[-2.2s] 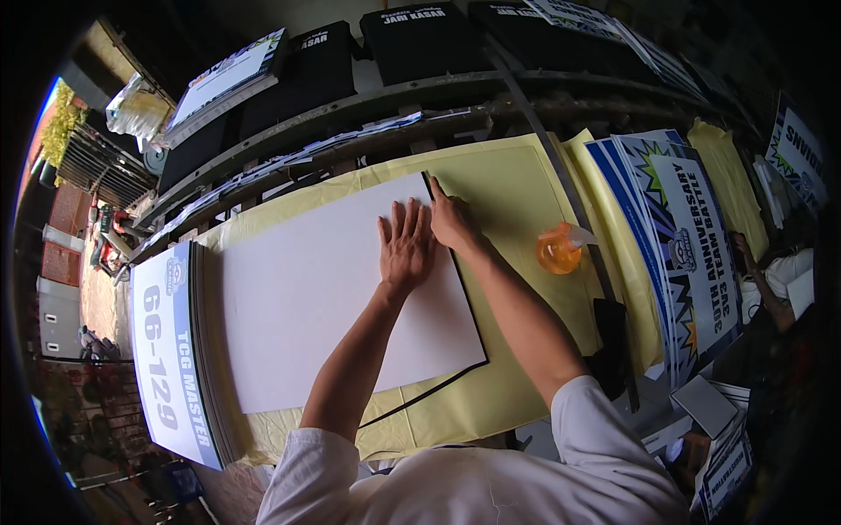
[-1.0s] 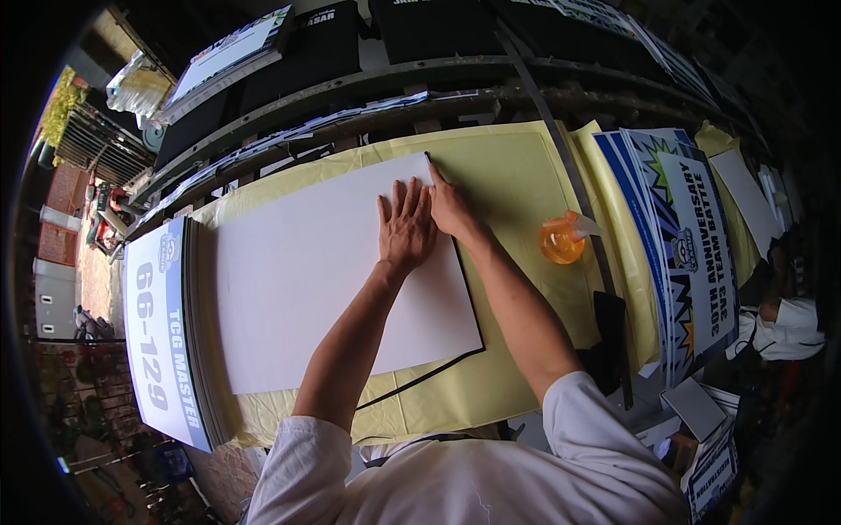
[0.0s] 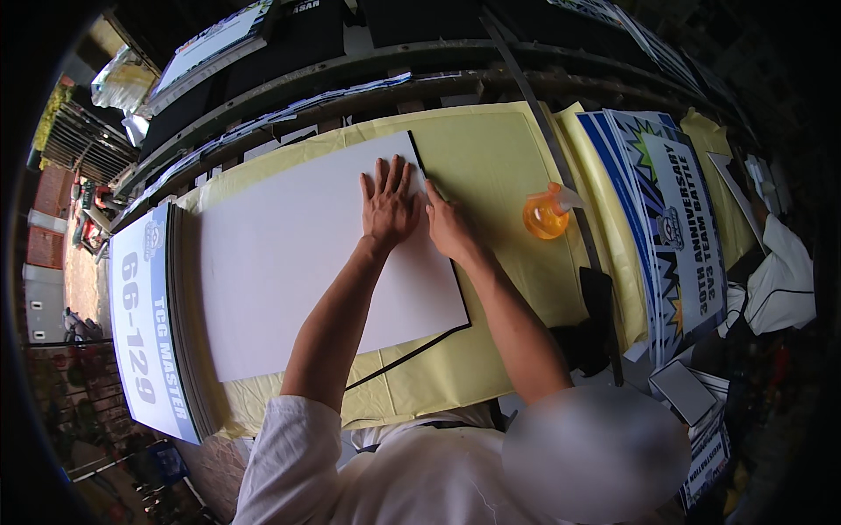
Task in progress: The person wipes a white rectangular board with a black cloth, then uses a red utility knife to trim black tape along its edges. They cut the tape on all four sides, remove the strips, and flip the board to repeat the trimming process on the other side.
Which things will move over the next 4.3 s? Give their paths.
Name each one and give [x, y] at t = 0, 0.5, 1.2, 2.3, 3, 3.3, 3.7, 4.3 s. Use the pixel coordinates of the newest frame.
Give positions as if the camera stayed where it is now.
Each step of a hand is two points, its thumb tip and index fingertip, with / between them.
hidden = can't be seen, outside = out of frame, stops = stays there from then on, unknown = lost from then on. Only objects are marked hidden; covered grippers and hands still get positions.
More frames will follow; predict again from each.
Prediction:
red utility knife: hidden [434, 209] [455, 270] [500, 358] [517, 304] [518, 304] [533, 301] [497, 319]
right hand: [429, 207]/[430, 180] [440, 241]/[441, 213] [461, 308]/[461, 273] [507, 369]/[495, 352] [514, 318]/[491, 312] [513, 318]/[488, 311] [536, 312]/[513, 304] [477, 329]/[495, 326]

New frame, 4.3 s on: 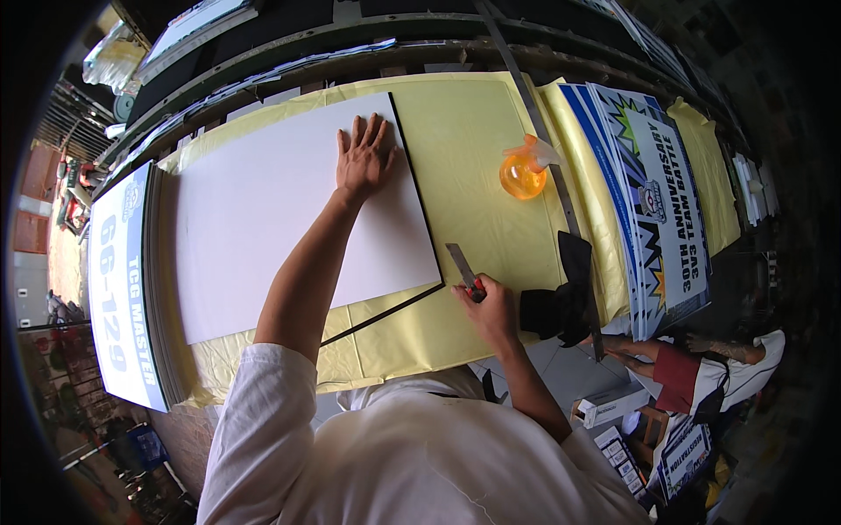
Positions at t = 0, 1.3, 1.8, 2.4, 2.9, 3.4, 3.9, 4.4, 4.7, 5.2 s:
red utility knife: [472, 281] [478, 107] [610, 93] [762, 162] [798, 223] [792, 241] [742, 166] [465, 21] [395, 34] [375, 45]
black tape strips: [386, 312] [355, 210] [356, 174] [654, 386] [729, 433] [703, 451] [362, 358] [217, 61] [233, 53] [251, 80]
left hand: [393, 149]/[384, 119] [397, 151]/[386, 121] [390, 144]/[378, 117] [546, 226]/[554, 209] [476, 269]/[496, 250] [417, 279]/[424, 258] [240, 299]/[247, 262] [124, 137]/[130, 147] [160, 97]/[158, 104] [199, 108]/[196, 104]
right hand: [451, 290]/[470, 288] [468, 107]/[478, 102] [568, 75]/[586, 69] [737, 125]/[734, 119] [795, 158]/[780, 148] [776, 188]/[761, 179] [703, 100]/[694, 102] outside/[429, 4] [363, 21]/[376, 27] [369, 55]/[380, 49]

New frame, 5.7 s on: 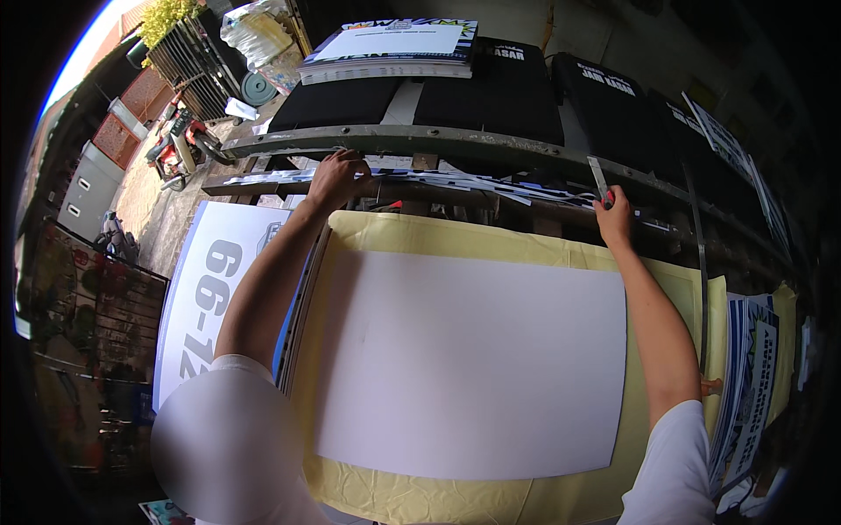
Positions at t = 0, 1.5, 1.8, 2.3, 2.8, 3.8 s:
white rectangular board with printed front: [473, 367] [479, 356] [481, 362] [467, 391] [507, 508] [465, 360]
red utility knife: [605, 192] [616, 432] [619, 427] [622, 429] [621, 443] [639, 494]
left hand: [369, 178]/[365, 176] [331, 399]/[303, 392] [305, 390]/[302, 412] [233, 503]/[222, 468] unknown
right hand: [594, 199]/[605, 191] [610, 428]/[612, 429] [606, 425]/[603, 426] [615, 420]/[609, 416] [616, 436]/[612, 422] [634, 485]/[634, 473]

